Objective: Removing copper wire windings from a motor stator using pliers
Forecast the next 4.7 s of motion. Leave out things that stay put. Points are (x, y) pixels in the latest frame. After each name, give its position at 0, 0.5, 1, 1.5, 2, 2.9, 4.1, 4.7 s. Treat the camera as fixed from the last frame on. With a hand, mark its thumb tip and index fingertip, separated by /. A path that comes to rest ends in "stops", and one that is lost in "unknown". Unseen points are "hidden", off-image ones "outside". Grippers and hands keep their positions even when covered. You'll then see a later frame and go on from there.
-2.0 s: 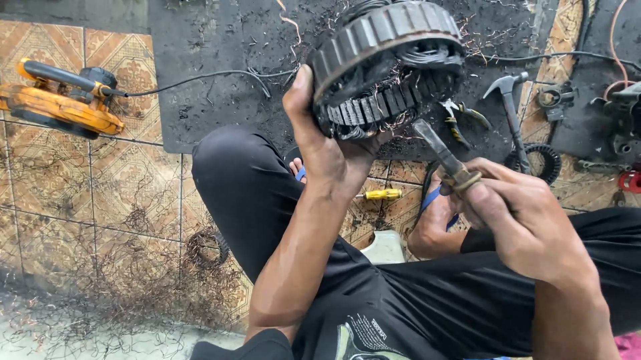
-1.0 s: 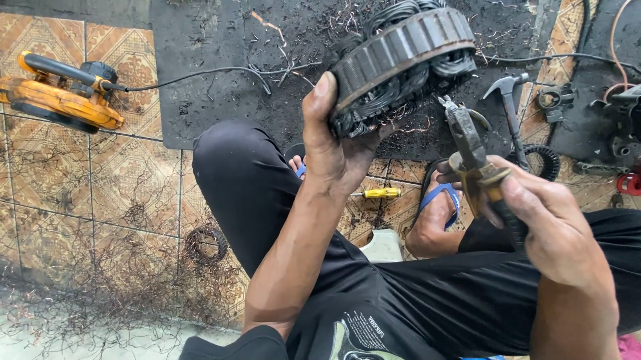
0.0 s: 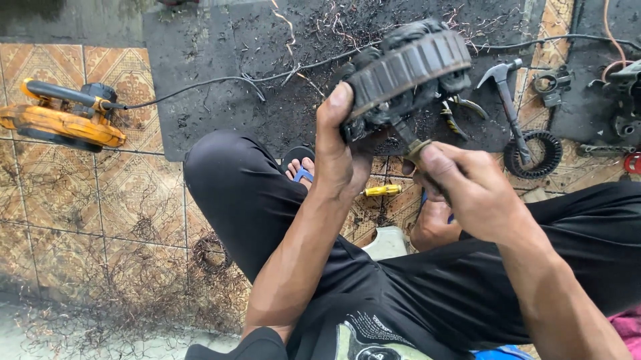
ribbed metal motor stator: (406, 78) (393, 80) (385, 83) (385, 83) (377, 72) (387, 80) (379, 76) (384, 71)
large combination pliers with yellow-black handles: (419, 152) (451, 126) (418, 143) (398, 146) (403, 152) (405, 155) (394, 161) (390, 161)
left hand: (339, 95)/(370, 71) (325, 93)/(363, 71) (324, 83)/(357, 74) (311, 78)/(352, 85) (307, 75)/(344, 73) (327, 101)/(356, 44) (313, 84)/(351, 65) (316, 81)/(344, 68)
right hand: (430, 155)/(426, 187) (485, 115)/(442, 114) (424, 163)/(418, 192) (411, 150)/(396, 182) (417, 143)/(420, 189) (398, 172)/(413, 184) (395, 183)/(401, 194) (412, 141)/(409, 184)

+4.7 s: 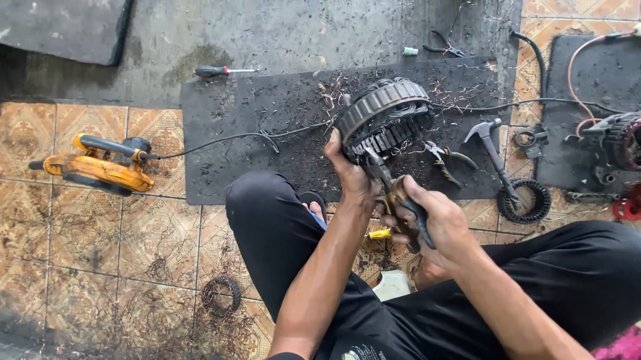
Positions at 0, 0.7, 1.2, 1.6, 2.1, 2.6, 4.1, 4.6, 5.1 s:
ribbed metal motor stator: (385, 120) (388, 134) (461, 162) (455, 176) (403, 126) (406, 125) (398, 126) (418, 123) (411, 123)
large combination pliers with yellow-black handles: (393, 190) (484, 175) (562, 144) (494, 156) (452, 173) (429, 175) (423, 169) (431, 165) (424, 171)
left hand: (332, 127)/(353, 118) (336, 140)/(369, 114) (401, 148)/(435, 125) (413, 163)/(433, 167) (360, 135)/(384, 127) (369, 132)/(385, 134) (352, 122)/(380, 121) (368, 117)/(404, 124) (373, 121)/(390, 127)
right hand: (410, 173)/(410, 208) (460, 214)/(466, 188) (496, 184)/(523, 141) (471, 196)/(491, 158) (453, 196)/(451, 194) (412, 185)/(427, 198) (428, 155)/(429, 194) (445, 138)/(437, 163) (409, 182)/(425, 194)

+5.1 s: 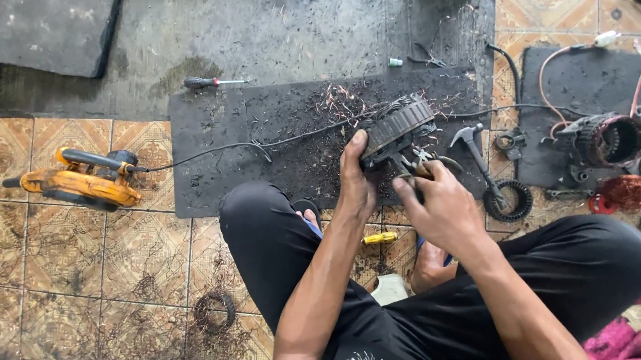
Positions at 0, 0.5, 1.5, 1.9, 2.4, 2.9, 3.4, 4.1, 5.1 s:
ribbed metal motor stator: (397, 130) (396, 137) (411, 145) (416, 147) (422, 152) (414, 159) (394, 142) (404, 143) (379, 130)
large combination pliers with yellow-black handles: (411, 176) (408, 170) (417, 186) (410, 156) (420, 159) (423, 164) (410, 179) (413, 171) (409, 169)
left hand: (360, 128)/(377, 135) (348, 129)/(375, 130) (412, 165)/(393, 129) (429, 184)/(387, 121) (436, 192)/(396, 122) (397, 186)/(395, 128) (323, 151)/(372, 123) (353, 149)/(376, 145) (319, 133)/(357, 127)
right hand: (397, 187)/(413, 199) (412, 169)/(405, 194) (403, 179)/(396, 179) (400, 174)/(400, 159) (410, 184)/(410, 166) (434, 197)/(433, 201) (415, 165)/(409, 206) (390, 184)/(406, 188) (418, 160)/(422, 200)

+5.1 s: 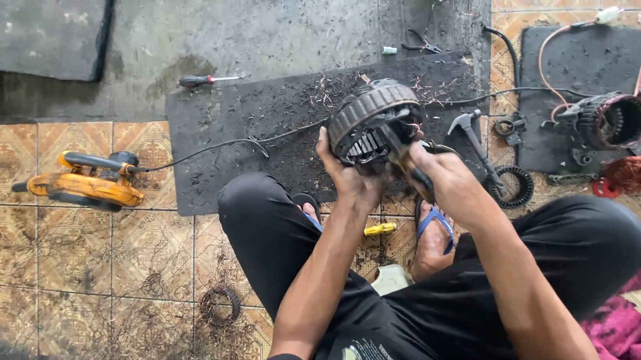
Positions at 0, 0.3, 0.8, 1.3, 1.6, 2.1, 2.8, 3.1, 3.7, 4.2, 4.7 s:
ribbed metal motor stator: (375, 122) (379, 120) (378, 124) (376, 132) (402, 145) (385, 131) (393, 134) (399, 136) (384, 127) (377, 130) (387, 129)
large combination pliers with yellow-black handles: (405, 160) (391, 177) (395, 183) (407, 169) (408, 184) (399, 167) (401, 174) (397, 172) (418, 172) (435, 182) (452, 183)
left hand: (314, 127)/(354, 120) (326, 126)/(355, 120) (320, 131)/(355, 125) (324, 134)/(392, 120) (337, 142)/(383, 143) (331, 136)/(360, 126) (327, 141)/(372, 130) (347, 139)/(374, 135) (321, 132)/(361, 119) (327, 134)/(385, 107) (337, 138)/(396, 117)
right hand: (413, 150)/(418, 191) (391, 192)/(405, 211) (403, 162)/(409, 203) (424, 147)/(415, 159) (418, 164)/(403, 168) (396, 178)/(407, 206) (400, 182)/(412, 211) (390, 179)/(397, 200) (438, 145)/(434, 190) (450, 197)/(431, 202) (461, 199)/(463, 207)

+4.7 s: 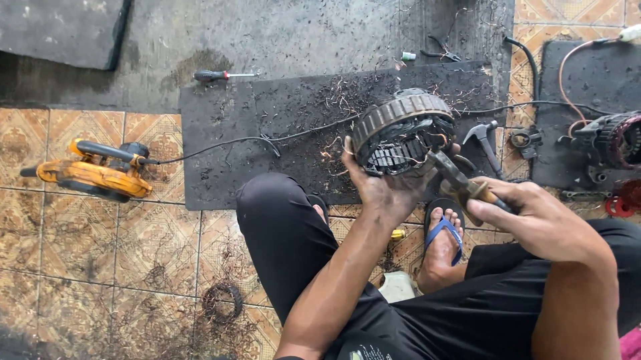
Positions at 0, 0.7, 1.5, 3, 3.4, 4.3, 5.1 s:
ribbed metal motor stator: (403, 133) (436, 155) (443, 188) (428, 221) (445, 175) (437, 186) (440, 178)
large combination pliers with yellow-black handles: (469, 190) (522, 149) (529, 155) (511, 164) (537, 148) (525, 148) (528, 146)
left hand: (351, 140)/(412, 120) (375, 150)/(426, 141) (385, 145)/(365, 189) (416, 149)/(420, 183) (402, 133)/(410, 142) (342, 113)/(385, 114) (405, 164)/(407, 149)
right hand: (477, 207)/(478, 216) (466, 191)/(491, 145) (487, 210)/(514, 201) (475, 216)/(485, 203) (485, 201)/(509, 188) (483, 202)/(511, 193) (484, 203)/(497, 176)

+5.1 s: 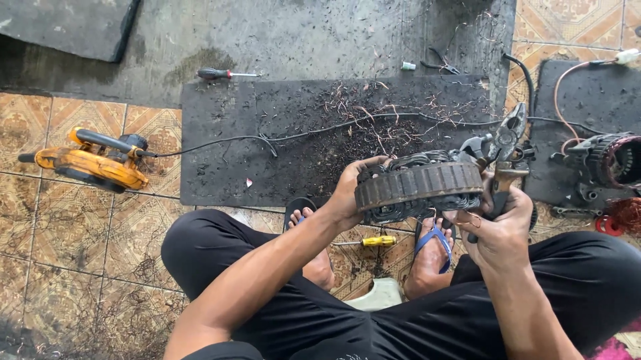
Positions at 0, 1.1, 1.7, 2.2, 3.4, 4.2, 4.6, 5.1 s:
ribbed metal motor stator: (419, 187) (411, 179) (379, 162) (352, 155) (356, 153) (361, 161) (367, 160) (376, 164)
large combination pliers with yellow-black handles: (503, 162) (482, 166) (467, 158) (395, 192) (388, 195) (390, 198) (393, 199) (395, 191)
left hand: (387, 171)/(392, 157) (369, 132)/(379, 132) (355, 160)/(371, 156) (337, 154)/(333, 150) (332, 148)/(340, 151) (339, 154)/(343, 159) (345, 156)/(353, 153) (350, 163)/(351, 152)
right hand: (457, 215)/(472, 189) (450, 207)/(463, 185) (484, 161)/(450, 159) (385, 206)/(403, 206) (397, 188)/(404, 215) (385, 210)/(398, 216) (398, 180)/(401, 208) (396, 187)/(402, 219)

